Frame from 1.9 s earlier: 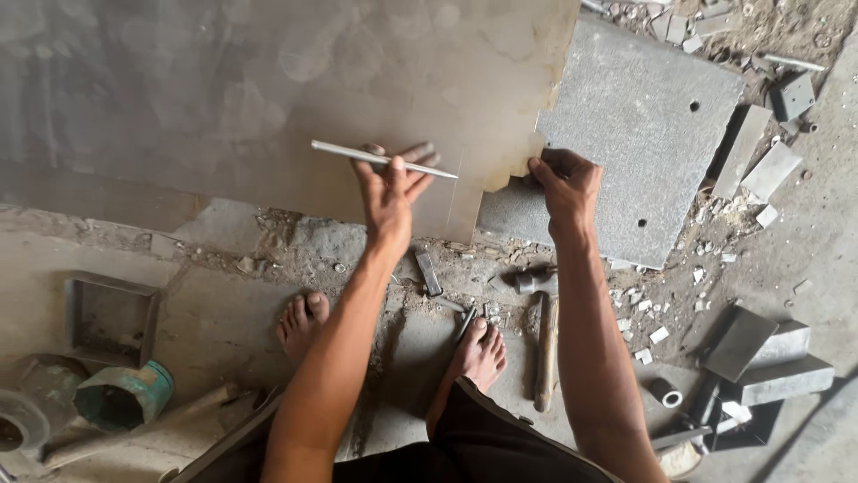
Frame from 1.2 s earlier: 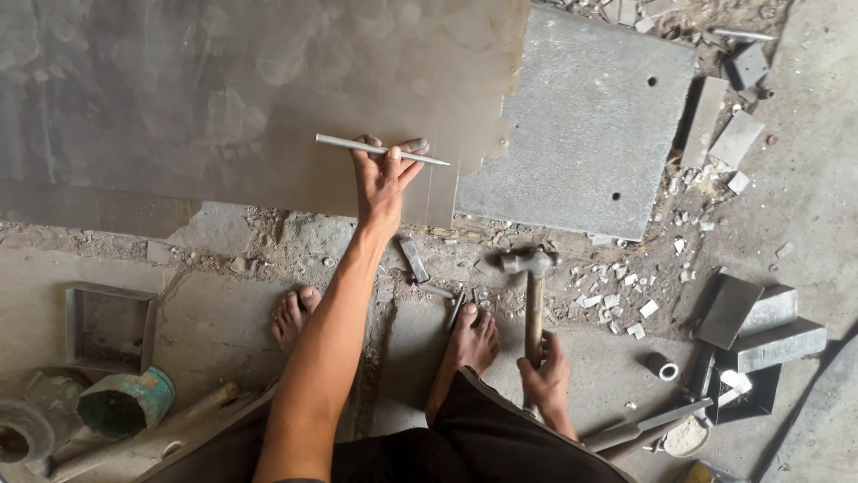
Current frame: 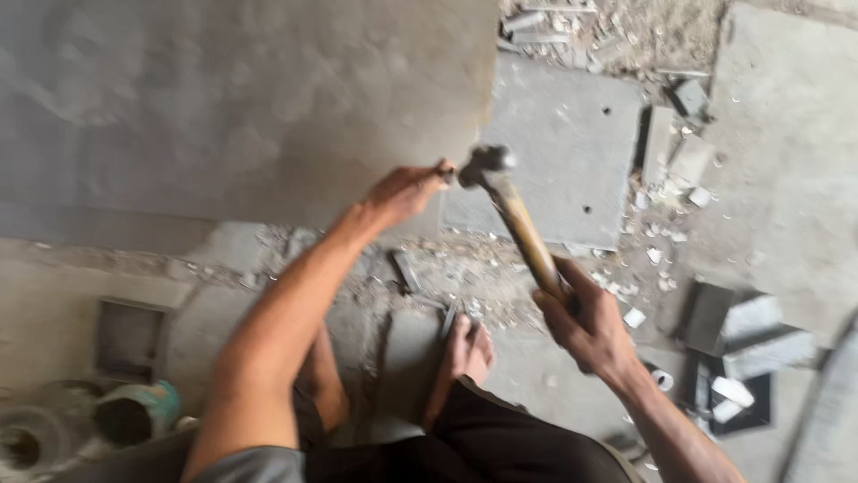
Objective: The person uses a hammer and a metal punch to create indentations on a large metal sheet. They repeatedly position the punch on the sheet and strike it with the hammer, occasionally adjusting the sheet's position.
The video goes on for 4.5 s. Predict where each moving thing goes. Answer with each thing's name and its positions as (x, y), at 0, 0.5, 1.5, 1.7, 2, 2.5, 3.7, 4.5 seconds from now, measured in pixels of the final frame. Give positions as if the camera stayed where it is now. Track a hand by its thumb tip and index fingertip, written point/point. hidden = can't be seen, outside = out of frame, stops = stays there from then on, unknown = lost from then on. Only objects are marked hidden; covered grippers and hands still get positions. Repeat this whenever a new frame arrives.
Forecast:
large metal sheet: (241, 107) (241, 107) (241, 107) (241, 107) (241, 107) (241, 107) (283, 155) (282, 146)
ball-peen hammer: (517, 221) (520, 198) (484, 188) (493, 211) (482, 198) (531, 287) (512, 297) (516, 291)
long pointed metal punch: (446, 174) (451, 159) (377, 151) (379, 158) (381, 159) (336, 211) (329, 194) (370, 159)
left hand: (443, 172)/(448, 177) (433, 157)/(458, 139) (399, 145)/(392, 143) (401, 148)/(396, 145) (400, 149)/(380, 140) (365, 210)/(356, 206) (346, 194)/(354, 186) (387, 157)/(380, 154)
right hand: (537, 295)/(540, 257) (545, 275)/(556, 238) (498, 243)/(510, 219) (495, 257)/(512, 230) (490, 251)/(504, 230) (527, 318)/(526, 331) (507, 142)/(502, 158) (495, 335)/(517, 310)

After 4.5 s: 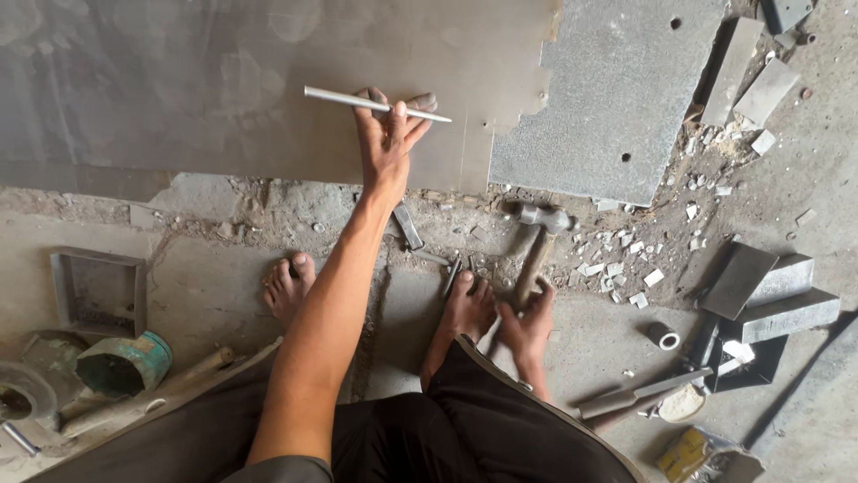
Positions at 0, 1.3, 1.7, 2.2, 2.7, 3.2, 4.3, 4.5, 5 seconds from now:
ball-peen hammer: (532, 263) (565, 194) (593, 239) (495, 149) (515, 163) (589, 228) (589, 235) (593, 238) (597, 202)
long pointed metal punch: (377, 105) (472, 113) (433, 100) (376, 82) (382, 92) (487, 201) (439, 246) stops
short metal punch: (452, 276) (452, 276) (452, 276) (452, 276) (452, 276) (452, 276) (461, 99) (459, 103) (476, 116)
left hand: (398, 103)/(389, 99) (456, 109)/(467, 98) (489, 138)/(501, 117) (407, 67)/(402, 70) (413, 81)/(405, 78) (461, 189)/(477, 182) (462, 98)/(465, 93) (460, 104)/(463, 100) (471, 121)/(474, 115)
right hand: (505, 306)/(529, 281) (575, 274)/(602, 225) (584, 304)/(614, 271) (503, 204)/(521, 175) (514, 210)/(532, 187) (502, 266)/(504, 252) (570, 253)/(599, 231) (585, 250)/(588, 228) (574, 245)/(615, 206)

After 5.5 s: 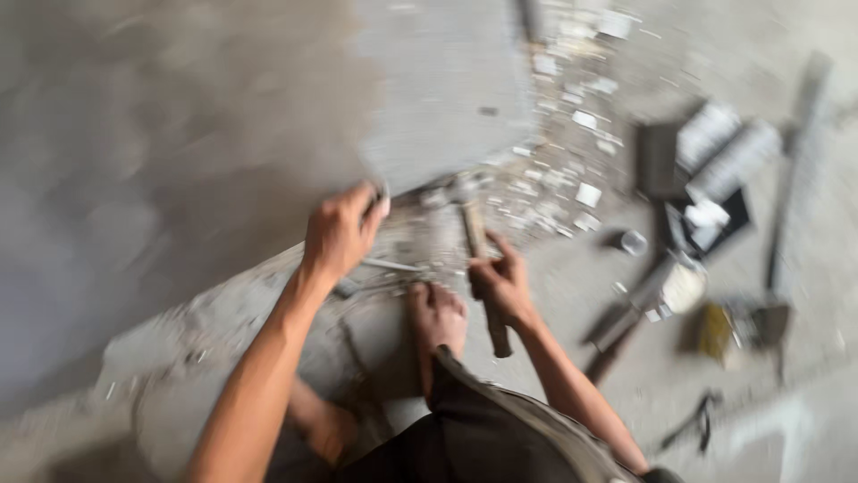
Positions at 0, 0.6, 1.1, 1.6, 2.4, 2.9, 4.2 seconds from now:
ball-peen hammer: (476, 248) (512, 257) stops
short metal punch: (379, 196) (444, 251) stops
small rectangular metal strip: (705, 233) (705, 233) (705, 233) (705, 233) (705, 233) (707, 216) (561, 267)
angled metal offcut: (706, 213) (706, 213) (695, 219) (736, 241) (568, 250) stops
left hand: (379, 203)/(373, 199) (370, 257)/(375, 242) (369, 261)/(370, 245) (374, 262)/(377, 246) (361, 260)/(364, 246) (378, 257)/(380, 242) (385, 254)/(390, 237)
right hand: (473, 260)/(479, 229) (704, 216)/(712, 205) (692, 227)/(704, 211) (734, 230)/(732, 231) (704, 235)/(713, 229) (708, 230)/(717, 216) (732, 223)/(731, 220)

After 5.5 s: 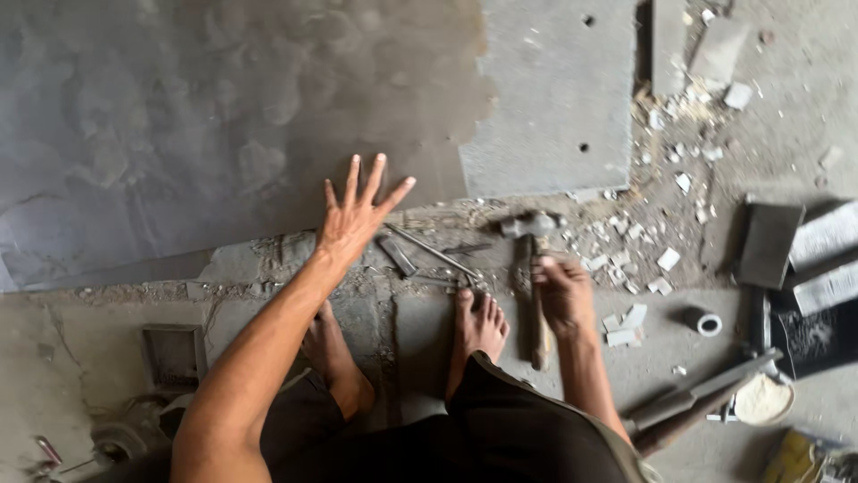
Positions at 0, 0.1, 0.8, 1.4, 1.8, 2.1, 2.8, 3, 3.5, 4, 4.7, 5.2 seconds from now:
large metal sheet: (235, 121) (235, 120) (185, 139) (182, 142) (183, 139) (180, 139) (191, 132) (191, 133) (189, 132) (188, 131) (201, 120) (192, 124)
ball-peen hammer: (539, 275) (539, 275) (539, 275) (539, 275) (539, 275) (539, 275) (539, 275) (539, 275) (539, 275) (539, 275) (483, 232) (493, 167)
left hand: (354, 211)/(407, 179) (355, 210)/(416, 181) (318, 240)/(359, 198) (319, 239)/(356, 196) (367, 211)/(386, 157) (364, 222)/(382, 153) (364, 217)/(381, 156) (366, 216)/(381, 156) (366, 214)/(382, 156) (370, 225)/(384, 160) (382, 189)/(407, 116) (379, 192)/(401, 115)
right hand: (546, 261)/(546, 256) (512, 252)/(512, 248) (410, 165)/(394, 157) (386, 189)/(381, 169) (419, 166)/(406, 163) (428, 179)/(422, 179) (431, 164)/(428, 162) (424, 156)/(419, 161) (423, 158)/(423, 165) (424, 159)/(422, 163) (485, 207)/(497, 193) (491, 198)/(511, 161)

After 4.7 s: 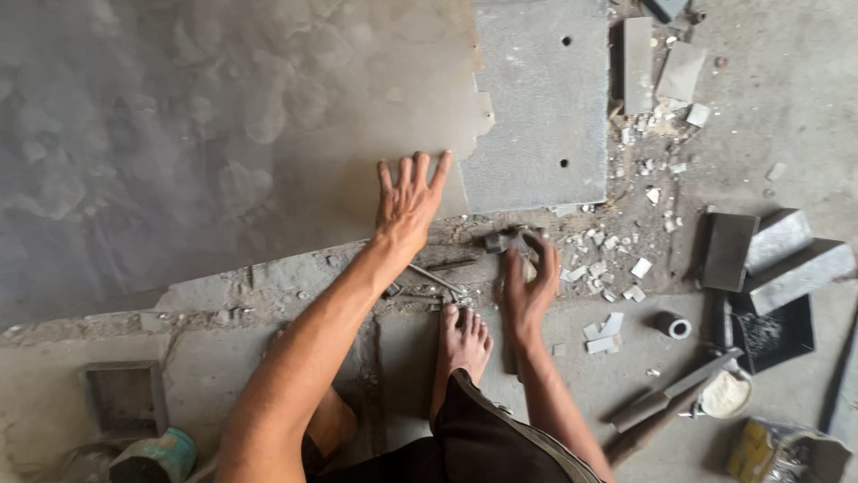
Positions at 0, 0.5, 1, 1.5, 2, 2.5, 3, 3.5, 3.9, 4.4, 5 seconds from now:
large metal sheet: (235, 134) (224, 137) (233, 178) stops
ball-peen hammer: (513, 275) (528, 212) (498, 166) stops
dark steel punch: (422, 295) (422, 295) (422, 295) (422, 295) (422, 295) (422, 295) (422, 295) (401, 306) (421, 310) (503, 220) (488, 193)
small rectangular metal strip: (601, 345) (601, 345) (604, 336) (608, 328) (539, 300) (471, 224) (358, 151) (356, 148) (362, 149) (378, 158) (415, 160)
left hand: (405, 216)/(443, 148) (402, 218)/(439, 146) (427, 235)/(433, 149) (431, 228)/(437, 173) (517, 310)/(519, 282) (454, 237)/(452, 222) (359, 170)/(348, 150) (357, 167)/(343, 147) (361, 168)/(349, 147) (374, 174)/(364, 154) (408, 175)/(403, 153)
right hand: (516, 250)/(527, 236) (518, 238)/(542, 205) (603, 287)/(607, 284) (585, 333)/(623, 323) (566, 296)/(564, 299) (500, 251)/(494, 248) (431, 309)/(426, 297) (421, 315)/(418, 304) (431, 322)/(423, 303) (499, 221)/(502, 211) (499, 193)/(502, 184)

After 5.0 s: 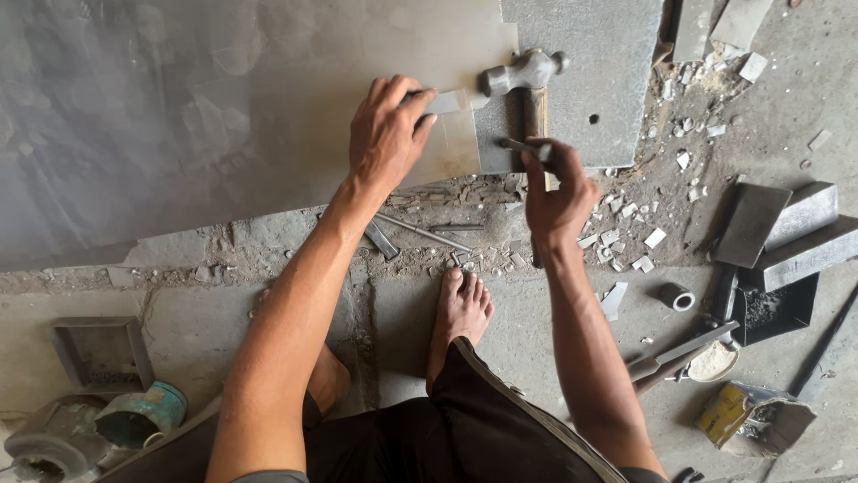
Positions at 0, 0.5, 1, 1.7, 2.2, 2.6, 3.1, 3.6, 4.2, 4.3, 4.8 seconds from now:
ball-peen hammer: (536, 118) (536, 118) (536, 118) (536, 118) (597, 156) (558, 139) (538, 138) (517, 154) (517, 156) (521, 154) (525, 154)
dark steel punch: (527, 148) (478, 96) (471, 96) (483, 94) (484, 88) (481, 88) (475, 91) (468, 78) (431, 92) stops
left hand: (432, 119)/(428, 93) (432, 121)/(430, 97) (444, 124)/(438, 81) (485, 103)/(491, 80) (487, 99)/(491, 87) (488, 98)/(488, 86) (485, 97)/(479, 96) (470, 89)/(479, 73) (442, 114)/(445, 89) (442, 117)/(447, 93) (447, 111)/(450, 89)
right hand: (534, 148)/(540, 139) (482, 100)/(488, 86) (474, 102)/(478, 88) (506, 113)/(509, 100) (565, 242)/(598, 208) (575, 228)/(605, 175) (564, 240)/(595, 183) (525, 226)/(549, 184) (520, 228)/(546, 183) (525, 225)/(550, 180) (526, 211)/(549, 171)

